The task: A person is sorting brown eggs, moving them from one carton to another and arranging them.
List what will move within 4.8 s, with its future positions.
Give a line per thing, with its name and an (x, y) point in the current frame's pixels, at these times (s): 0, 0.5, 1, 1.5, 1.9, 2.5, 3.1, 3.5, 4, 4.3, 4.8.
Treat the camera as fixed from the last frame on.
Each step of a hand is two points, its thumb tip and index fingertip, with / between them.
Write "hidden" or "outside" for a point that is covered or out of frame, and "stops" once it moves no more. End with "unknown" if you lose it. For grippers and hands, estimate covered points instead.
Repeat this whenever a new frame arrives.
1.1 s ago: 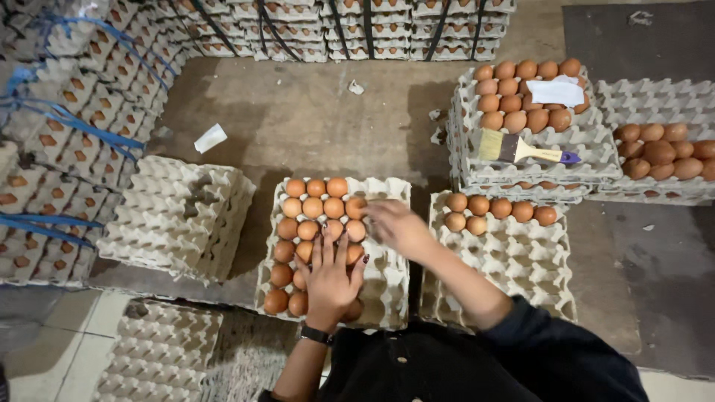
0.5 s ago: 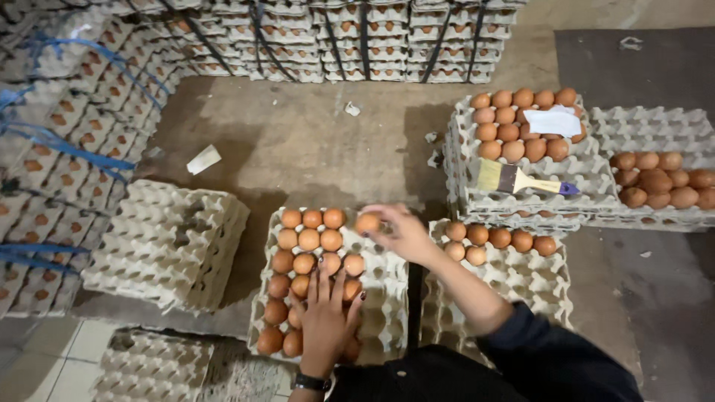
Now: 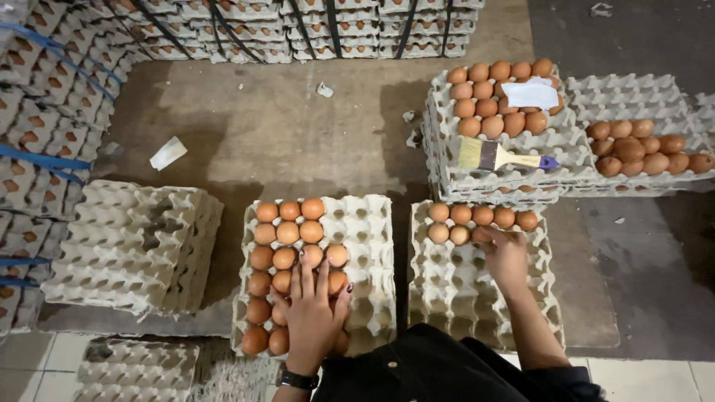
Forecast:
brown egg: (336, 256) (335, 255) (454, 217) (504, 238) stops
brown egg: (336, 281) (336, 281) (336, 281) (336, 283) (352, 285) (481, 237) (412, 262) (390, 258) (384, 257) (384, 259) (383, 246)
paintbrush with purple-tipped handle: (504, 157) (504, 157) (504, 157) (504, 157) (504, 157) (504, 157) (504, 157) (508, 159) (506, 155) (502, 152) (478, 184)
left hand: (348, 292)/(326, 261) (347, 290)/(326, 265) (349, 295)/(326, 267) (346, 296)/(336, 276) (351, 290)/(346, 274) (351, 295)/(347, 276) (407, 280)/(406, 250) (385, 273)/(379, 251) (381, 273)/(372, 248) (385, 277)/(372, 250) (379, 263)/(374, 233)
right hand: (484, 241)/(484, 226) (336, 264)/(328, 260) (451, 230)/(453, 210) (500, 241)/(502, 232) (399, 279)/(380, 264) (489, 242)/(479, 225) (427, 264)/(424, 225) (511, 170)/(530, 152) (487, 158)/(514, 149) (479, 158)/(514, 152) (455, 196)/(478, 170)

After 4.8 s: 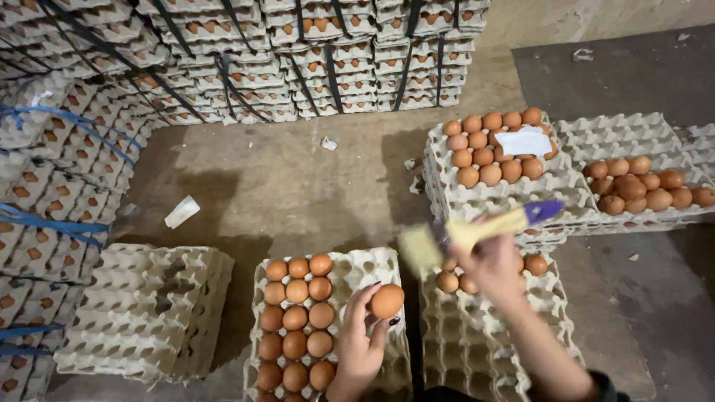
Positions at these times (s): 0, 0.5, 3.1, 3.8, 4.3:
brown egg: (387, 300) (388, 308) (523, 303) (540, 289) (546, 285)
paintbrush with purple-tipped handle: (475, 233) (454, 296) (518, 196) stops
left hand: (385, 317)/(378, 287) (385, 324)/(381, 291) (505, 312)/(523, 290) (530, 296)/(542, 276) (508, 296)/(512, 278)
right hand: (453, 246)/(473, 220) (434, 308)/(454, 286) unknown

